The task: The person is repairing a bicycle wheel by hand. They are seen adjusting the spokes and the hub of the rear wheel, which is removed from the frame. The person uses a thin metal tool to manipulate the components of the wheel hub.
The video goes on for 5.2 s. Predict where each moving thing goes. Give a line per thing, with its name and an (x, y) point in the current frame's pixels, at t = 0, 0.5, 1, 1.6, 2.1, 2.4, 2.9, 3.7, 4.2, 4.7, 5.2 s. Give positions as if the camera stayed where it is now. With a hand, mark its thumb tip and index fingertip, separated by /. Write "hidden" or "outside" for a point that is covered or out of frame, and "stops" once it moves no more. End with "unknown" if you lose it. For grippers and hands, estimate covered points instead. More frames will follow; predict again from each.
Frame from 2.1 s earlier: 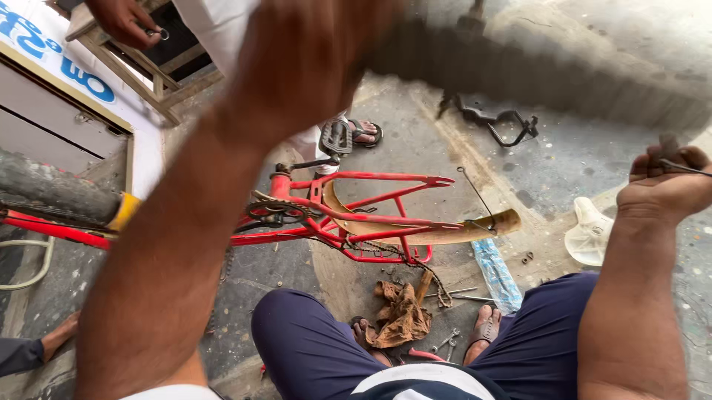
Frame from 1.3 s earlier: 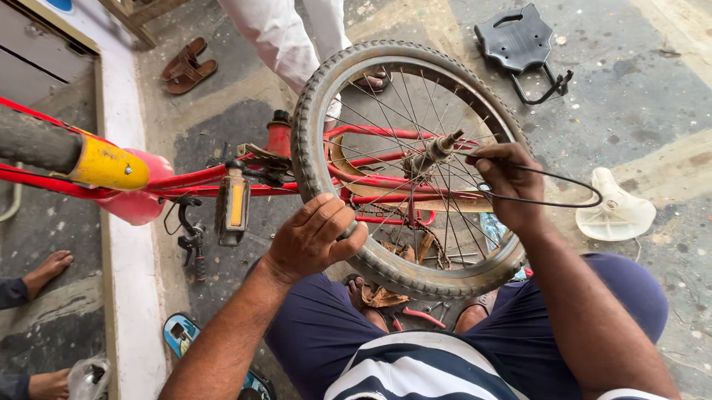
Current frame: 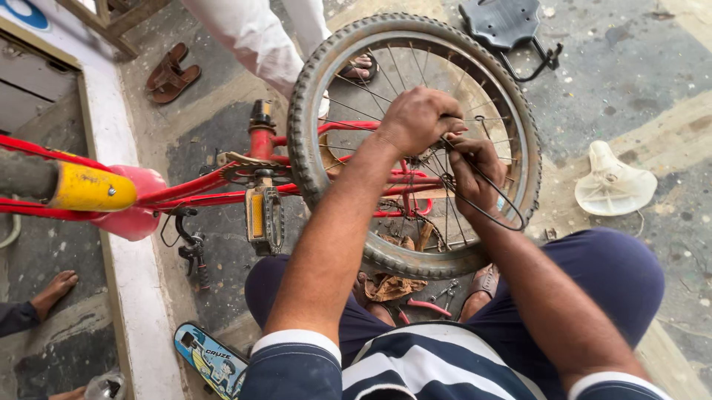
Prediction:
thin looped metal wire tool: (487, 189) (503, 186) (511, 183) (462, 196) (463, 202) (457, 200) (455, 204) (452, 203) (453, 200) (469, 199) (488, 189)
left hand: (465, 126)/(458, 117) (461, 126)/(459, 118) (466, 128)/(461, 120) (463, 127)/(457, 119) (460, 130)/(456, 119) (459, 131)/(453, 123) (462, 135)/(443, 124) (463, 132)/(443, 120) stops
right hand: (455, 150)/(457, 146) (469, 150)/(469, 145) (475, 153)/(473, 147) (442, 153)/(446, 146) (442, 156)/(447, 153) (439, 154)/(445, 151) (440, 156)/(444, 154) (437, 156)/(441, 154) (438, 154)/(440, 151) (445, 155)/(449, 155) (458, 153)/(462, 151)

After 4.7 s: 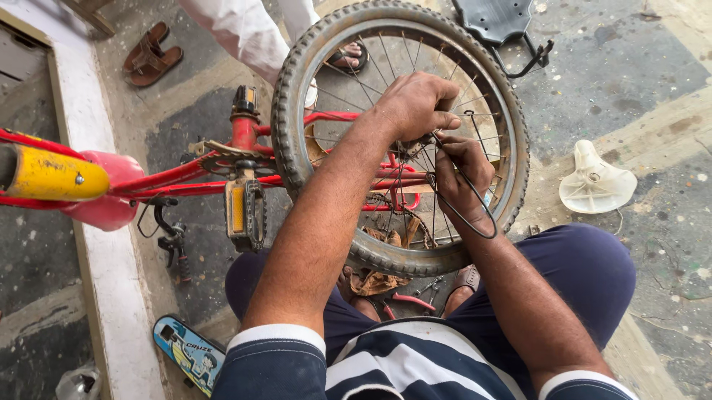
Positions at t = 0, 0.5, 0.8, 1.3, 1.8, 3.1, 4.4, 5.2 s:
spoked bicycle wheel with knobby tire: (404, 143) (406, 143) (406, 143) (407, 143) (404, 144) (405, 143) (406, 145) (389, 154)
thin looped metal wire tool: (465, 194) (483, 185) (470, 176) (477, 185) (480, 184) (468, 190) (479, 189) (679, 238)
left hand: (456, 125)/(437, 111) (456, 124)/(436, 111) (455, 123)/(437, 111) (456, 124)/(440, 110) (454, 122)/(440, 111) (453, 122)/(446, 112) (453, 118)/(450, 109) (357, 221)/(341, 213)
right hand: (442, 150)/(446, 150) (455, 148)/(458, 146) (448, 137)/(453, 139) (453, 145)/(456, 144) (451, 147)/(454, 144) (445, 146)/(449, 148) (451, 139)/(457, 142) (641, 224)/(649, 239)

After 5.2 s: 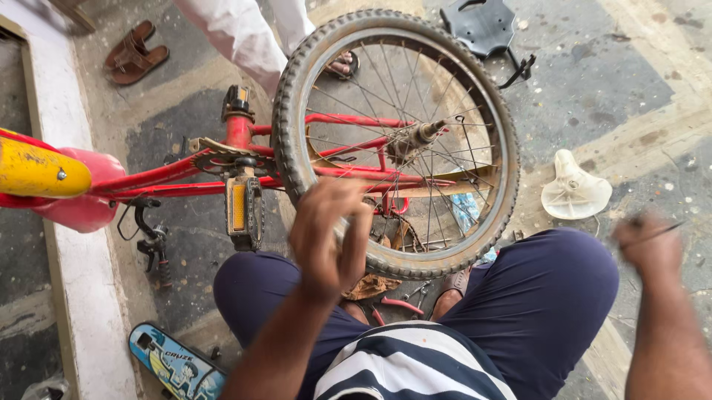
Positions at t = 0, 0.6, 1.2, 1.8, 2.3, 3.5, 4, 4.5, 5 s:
spoked bicycle wheel with knobby tire: (400, 144) (412, 150) (409, 121) (411, 140) (404, 148) (641, 96) (586, 104) (565, 100) (574, 103)
left hand: (367, 209)/(354, 200) (384, 225)/(345, 187) (373, 191)/(338, 155) (365, 232)/(331, 191) (337, 224)/(312, 186) (601, 353)/(615, 322) (540, 354)/(538, 295) (445, 114)/(438, 77) (440, 114)/(448, 66)
right hand: (620, 222)/(627, 235) (607, 263)/(621, 267) (450, 148)/(462, 123) (438, 152)/(442, 154) (491, 136)/(502, 132) (610, 147)/(591, 80) (520, 137)/(511, 124) (502, 132)/(489, 126) (501, 132)/(492, 101)

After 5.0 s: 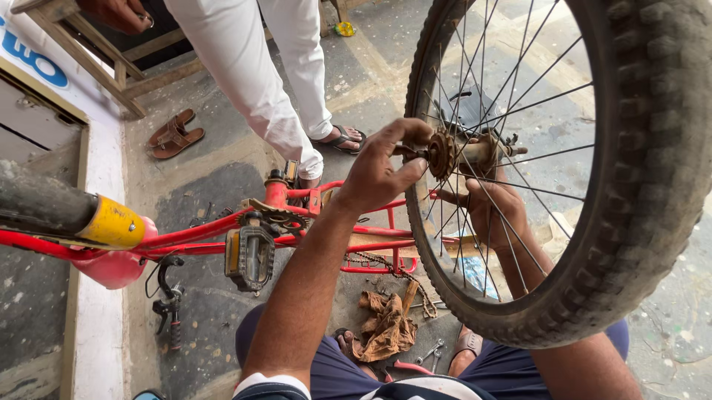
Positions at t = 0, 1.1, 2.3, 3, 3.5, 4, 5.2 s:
spoked bicycle wheel with knobby tire: (525, 156) (507, 156) (492, 149) (500, 148) stops
left hand: (426, 161)/(429, 128) (441, 164)/(438, 147) (407, 226)/(402, 222) (403, 167)/(379, 129) (385, 163)/(398, 144) (366, 159)/(392, 145) (423, 164)/(421, 146)
right hand: (475, 179)/(466, 156) (464, 183)/(454, 154) (456, 181)/(456, 155) (464, 176)/(455, 150) (462, 177)/(450, 155) (463, 180)/(458, 147) (460, 184)/(451, 159)

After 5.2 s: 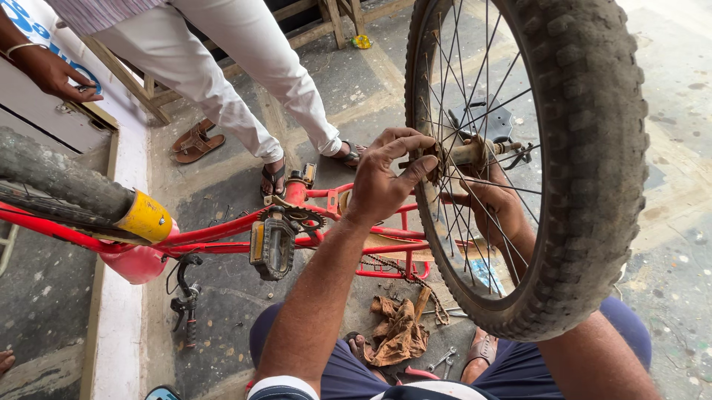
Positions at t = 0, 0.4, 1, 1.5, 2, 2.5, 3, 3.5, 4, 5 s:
spoked bicycle wheel with knobby tire: (506, 151) (501, 150) (506, 153) (504, 150) (510, 154) (510, 159) (503, 155) (458, 155) (410, 141) (463, 144)
left hand: (431, 162)/(430, 146) (389, 121)/(388, 127) (432, 153)/(434, 139) (417, 136)/(422, 144) (408, 173)/(413, 163) (425, 174)/(424, 172) (408, 165)/(403, 154) (394, 158)/(392, 157) (380, 164)/(385, 150) (500, 331)/(423, 206)
right hand: (467, 182)/(459, 159) (464, 186)/(455, 167) (468, 174)/(462, 150) (469, 177)/(465, 141) (472, 177)/(467, 144) (479, 182)/(468, 164) (470, 182)/(462, 155) (513, 147)/(499, 131) (484, 140)/(476, 132) (510, 111)/(491, 107)

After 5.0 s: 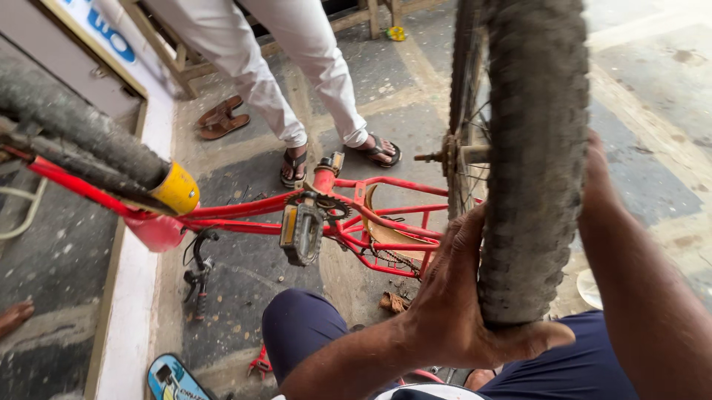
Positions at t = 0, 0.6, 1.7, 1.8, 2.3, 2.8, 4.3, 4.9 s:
spoked bicycle wheel with knobby tire: (517, 153) (456, 137) (461, 141) (466, 139) (505, 133) (463, 137) (482, 148) (578, 150)
left hand: (548, 350)/(485, 212) (504, 287)/(458, 194) (512, 281)/(460, 179) (513, 281)/(466, 180) (513, 272)/(464, 169) (517, 276)/(466, 169) (516, 286)/(474, 188) (664, 338)/(615, 176)
right hand: (563, 125)/(543, 119) (550, 126)/(535, 126) (515, 130)/(515, 120) (520, 130)/(520, 122) (539, 178)/(538, 169) (514, 154)/(513, 150) (537, 160)/(539, 147) (568, 157)/(562, 144)

